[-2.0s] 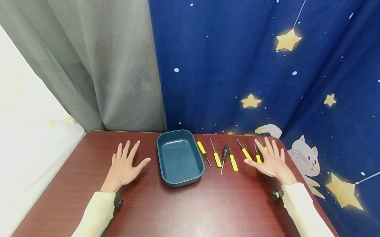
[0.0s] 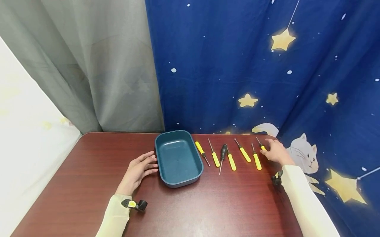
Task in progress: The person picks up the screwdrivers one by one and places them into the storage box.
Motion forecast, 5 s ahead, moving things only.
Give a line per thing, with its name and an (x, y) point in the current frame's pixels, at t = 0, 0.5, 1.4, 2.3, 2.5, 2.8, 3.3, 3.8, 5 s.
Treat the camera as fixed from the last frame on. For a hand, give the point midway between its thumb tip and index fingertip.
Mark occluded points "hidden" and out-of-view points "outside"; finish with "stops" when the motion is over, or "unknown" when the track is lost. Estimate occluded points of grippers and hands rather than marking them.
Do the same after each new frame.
yellow-handled screwdriver: (262, 147) (263, 147) (262, 147) (259, 144) (256, 142) (253, 141) (247, 139) (243, 139) (228, 139)
right hand: (262, 146) (259, 148) (259, 148) (257, 144) (254, 143) (250, 141) (245, 140) (240, 139) (224, 140)

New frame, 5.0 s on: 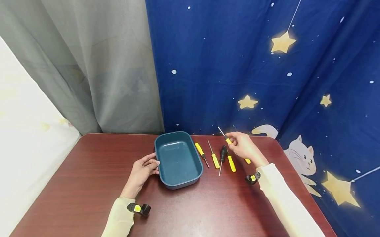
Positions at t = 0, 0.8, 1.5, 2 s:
yellow-handled screwdriver: (228, 140) (216, 141) (206, 142) hidden
right hand: (224, 141) (212, 141) (202, 143) unknown

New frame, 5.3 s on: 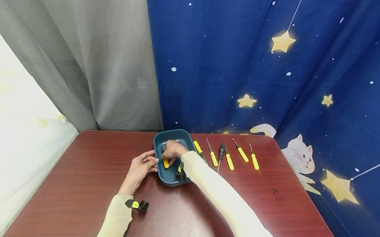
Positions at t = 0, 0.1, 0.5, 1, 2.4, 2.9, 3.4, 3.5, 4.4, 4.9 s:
right hand: (161, 157) (160, 158) (158, 160) (158, 160) (162, 152) (167, 151) (173, 148) (175, 147) (193, 140) (206, 138)

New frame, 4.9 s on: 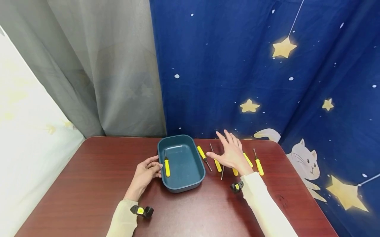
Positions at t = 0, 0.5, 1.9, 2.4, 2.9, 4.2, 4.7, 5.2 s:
right hand: (209, 143) (220, 142) (242, 145) (248, 150) (252, 155) (254, 160) (254, 158) (253, 155)

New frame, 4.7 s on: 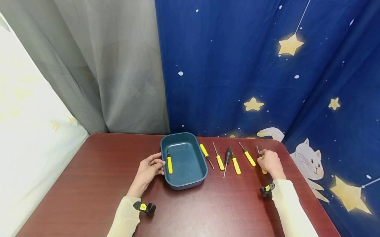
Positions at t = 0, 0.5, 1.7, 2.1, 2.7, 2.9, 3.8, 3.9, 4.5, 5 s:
yellow-handled screwdriver: (261, 160) (260, 158) (253, 153) (249, 152) (245, 152) (243, 152) (239, 152) (239, 152) (232, 149) (224, 147)
right hand: (258, 157) (256, 154) (250, 150) (245, 149) (241, 149) (239, 149) (234, 148) (234, 148) (227, 145) (219, 143)

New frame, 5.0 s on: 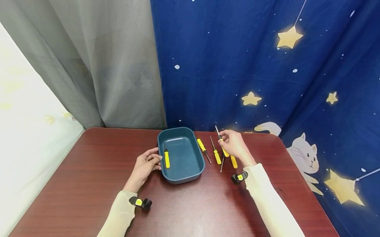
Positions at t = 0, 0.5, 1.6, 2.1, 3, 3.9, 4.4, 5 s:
yellow-handled screwdriver: (221, 142) (216, 142) (203, 141) (194, 143) (183, 143) (175, 146) (173, 148) (172, 151)
right hand: (216, 138) (211, 139) (197, 138) (188, 139) (176, 141) (169, 143) (168, 147) (168, 149)

